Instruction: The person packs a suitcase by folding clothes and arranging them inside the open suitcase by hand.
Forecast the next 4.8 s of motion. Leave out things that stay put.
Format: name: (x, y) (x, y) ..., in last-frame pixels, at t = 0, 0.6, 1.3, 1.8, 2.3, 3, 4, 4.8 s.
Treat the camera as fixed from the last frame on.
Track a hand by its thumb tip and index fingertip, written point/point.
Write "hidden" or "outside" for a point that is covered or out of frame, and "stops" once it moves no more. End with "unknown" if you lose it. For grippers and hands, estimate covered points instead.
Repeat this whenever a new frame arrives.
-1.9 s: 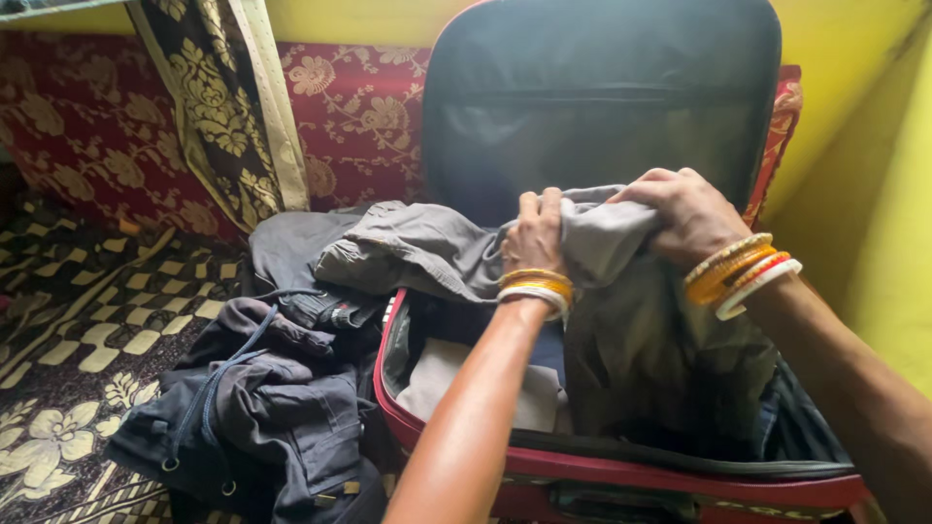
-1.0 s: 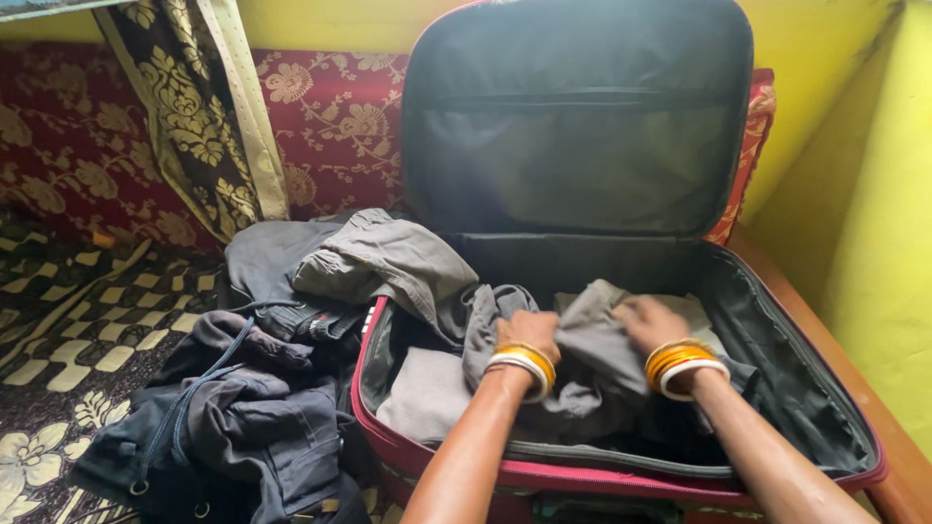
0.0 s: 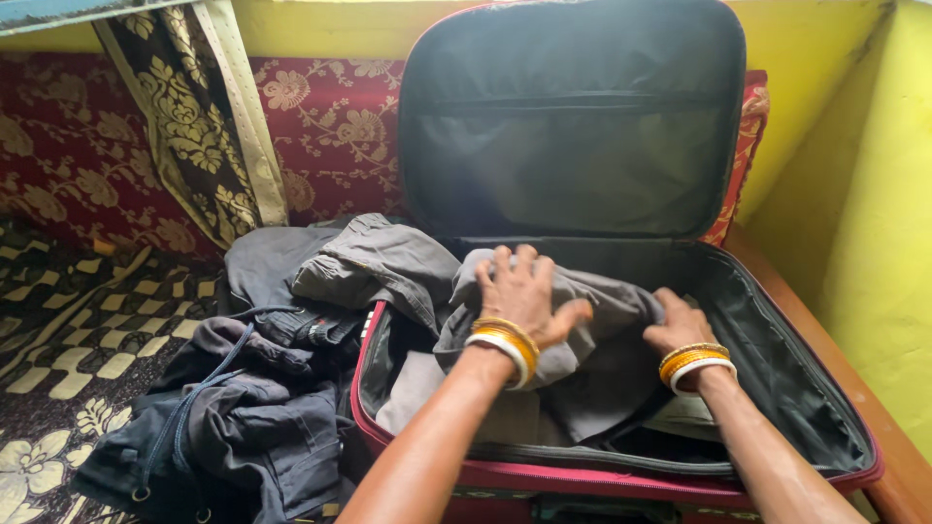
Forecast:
grey cargo trousers: (561, 335) (580, 332) (560, 324) (550, 307) (573, 293) (560, 314) (499, 319) (493, 316)
left hand: (580, 308)/(544, 271) (574, 305)/(562, 282) (536, 301)/(536, 291) (534, 276)/(506, 275) (615, 332)/(585, 295) (548, 321)/(513, 306) (568, 320)/(548, 274) (541, 312)/(561, 273)
right hand: (648, 336)/(648, 307) (629, 331)/(632, 306) (660, 269)/(645, 279) (598, 315)/(598, 309) (684, 286)/(664, 290) (679, 294)/(676, 283) (596, 342)/(576, 326) (658, 287)/(656, 305)

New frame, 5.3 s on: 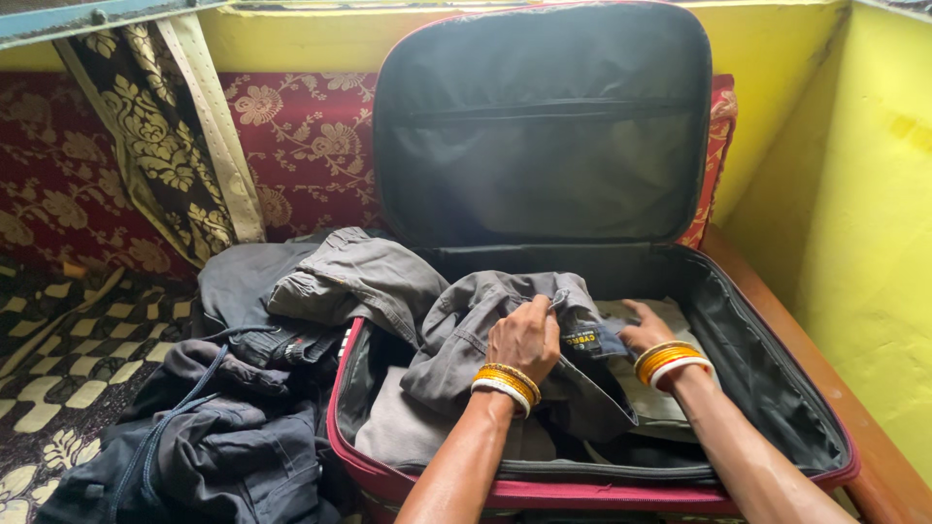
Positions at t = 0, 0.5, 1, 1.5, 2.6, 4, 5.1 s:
grey cargo trousers: (473, 327) (501, 318) (502, 324) (500, 324) (492, 327) (505, 319) (508, 322)
left hand: (550, 313)/(546, 314) (616, 355)/(582, 333) (579, 363)/(590, 295) (593, 358)/(614, 313) (576, 304)/(560, 294) (589, 351)/(596, 324) (613, 369)/(647, 342)
right hand: (623, 334)/(627, 307) (686, 285)/(685, 284) (655, 266)/(651, 265) (633, 298)/(625, 278) (605, 309)/(614, 257) (659, 258)/(640, 256) (613, 277)/(634, 268)

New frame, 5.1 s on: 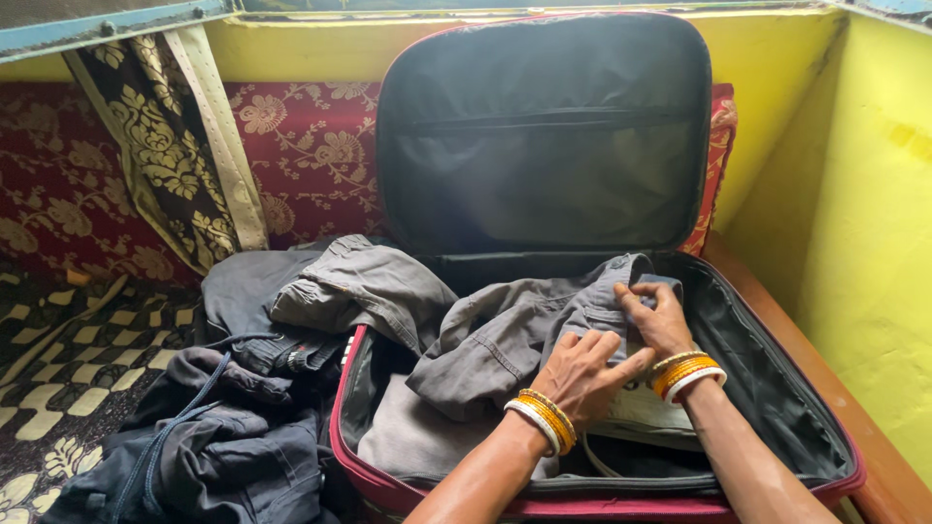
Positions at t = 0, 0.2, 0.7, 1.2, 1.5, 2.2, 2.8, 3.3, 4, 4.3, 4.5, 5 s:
grey cargo trousers: (510, 332) (508, 333) (493, 329) (545, 316) (557, 298) (578, 284) (549, 291) (498, 328) (551, 291) (502, 344) (510, 341) (510, 338)
left hand: (616, 381)/(650, 353) (615, 392)/(627, 371) (559, 332)/(564, 319) (516, 298)/(512, 288) (524, 256)/(516, 252) (550, 227)/(539, 219) (519, 254)/(527, 264) (606, 305)/(554, 269) (528, 287)/(497, 253) (588, 313)/(602, 280) (592, 330)/(599, 309) (595, 348)/(617, 322)
right hand: (615, 286)/(636, 277) (625, 282)/(619, 300) (668, 291)/(670, 296) (653, 308)/(634, 276) (645, 289)/(639, 272) (653, 225)/(643, 222) (625, 269)/(609, 251) (627, 267)/(615, 247) (637, 317)/(629, 302) (644, 300)/(652, 269) (660, 303)/(649, 280) (656, 290)/(656, 280)

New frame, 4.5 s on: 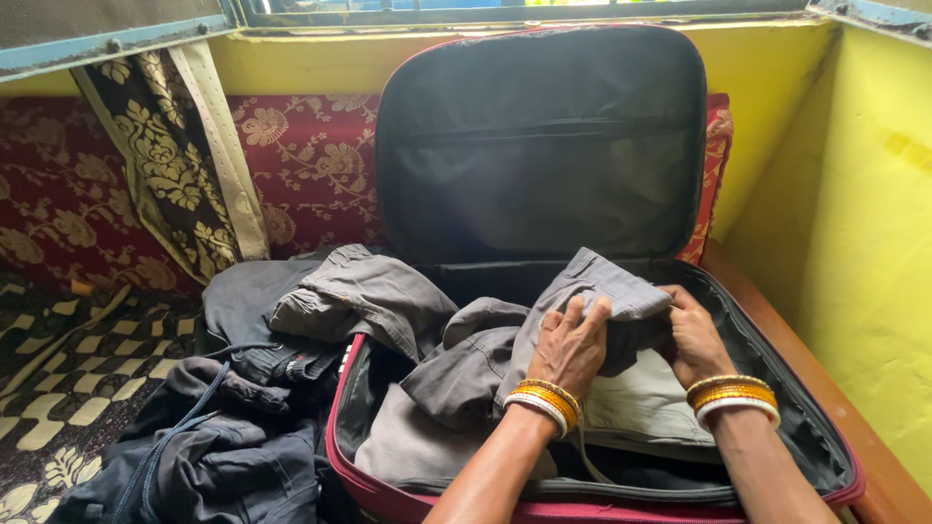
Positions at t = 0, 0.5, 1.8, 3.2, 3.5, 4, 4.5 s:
grey cargo trousers: (510, 346) (509, 344) (579, 354) (574, 268) (546, 259) (579, 332) (570, 357)
left hand: (590, 336)/(597, 315) (593, 353)/(614, 328) (586, 328)/(577, 310) (469, 267)/(444, 246) (465, 331)/(469, 303) (574, 375)/(556, 344) (538, 384)/(506, 344)
right hand: (658, 310)/(647, 287) (654, 297)/(654, 287) (687, 317)/(619, 279) (734, 255)/(710, 214) (708, 278)/(701, 256) (731, 308)/(718, 300) (718, 355)/(729, 346)

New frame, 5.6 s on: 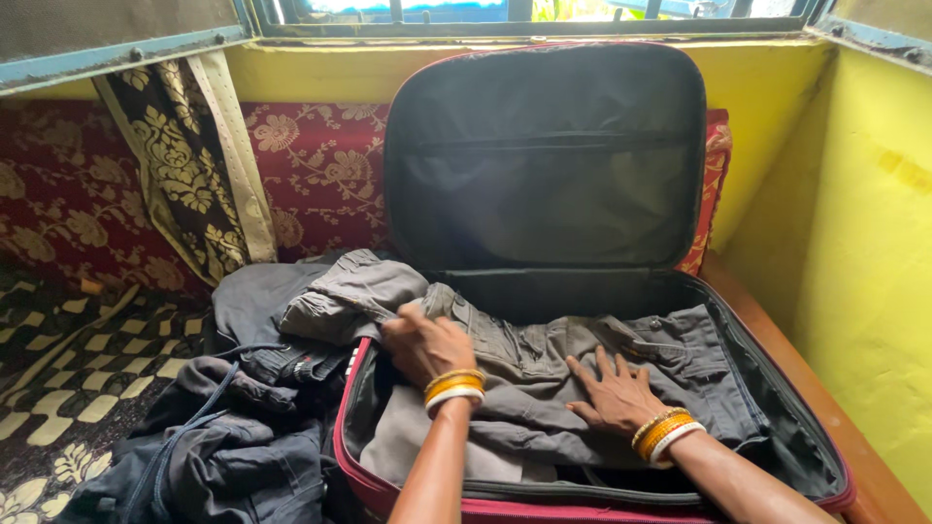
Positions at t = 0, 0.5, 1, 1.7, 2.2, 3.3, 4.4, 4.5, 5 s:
grey cargo trousers: (539, 376) (539, 372) (550, 373) (562, 378) (571, 382) (554, 361) (618, 353) (619, 353) (566, 360)
left hand: (440, 323)/(416, 313) (424, 339)/(392, 316) (524, 338)/(516, 318) (557, 423)/(524, 368) (559, 418)/(540, 356) (571, 399)/(580, 367) (653, 423)/(634, 387) (654, 412)/(628, 383) (485, 317)/(526, 331)
right hand: (570, 408)/(570, 357) (561, 412)/(560, 399) (554, 408)/(559, 405) (653, 362)/(672, 342) (663, 411)/(680, 367) (675, 318)/(668, 279) (816, 280)/(841, 260) (805, 283)/(823, 259) (618, 301)/(618, 301)

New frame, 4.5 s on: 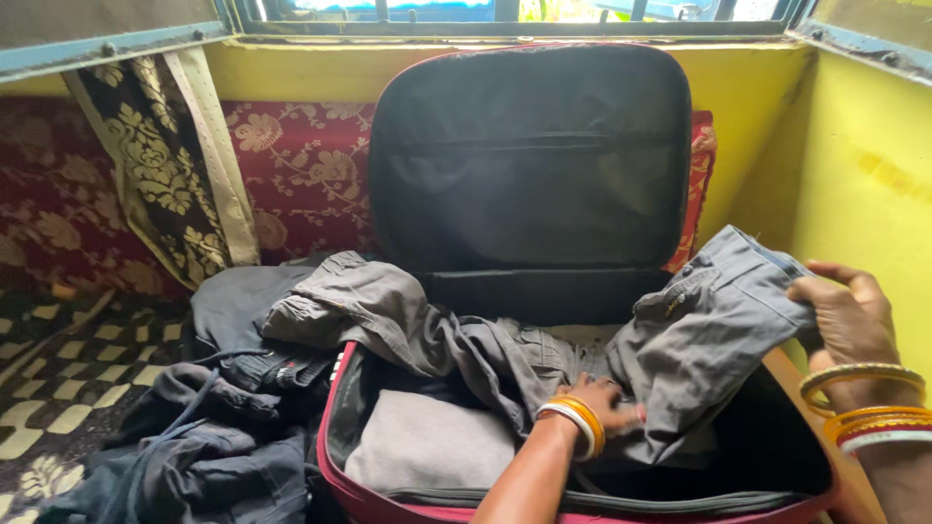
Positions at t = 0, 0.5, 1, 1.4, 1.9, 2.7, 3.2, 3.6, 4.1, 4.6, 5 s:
grey cargo trousers: (612, 357) (559, 364) (560, 363) (571, 376) (568, 374) (576, 381) (571, 379) (549, 377) (541, 372) (547, 373) (591, 384)
left hand: (647, 416)/(620, 387) (477, 321)/(519, 335) (476, 315)/(505, 318) (499, 334)/(492, 333) (492, 355)/(477, 350) (521, 362)/(521, 335) (515, 387)/(513, 376) (491, 367)/(467, 352) (457, 373)/(401, 318) (491, 364)/(487, 325) (533, 407)/(550, 400)
right hand: (795, 286)/(811, 262) (611, 305)/(610, 305) (621, 373)/(661, 344) (672, 389)/(697, 345) (565, 425)/(546, 366) (645, 336)/(633, 324) (622, 352)/(609, 336) (548, 402)/(539, 382) (525, 419)/(529, 401) (530, 320)/(516, 332) (537, 340)/(532, 337)

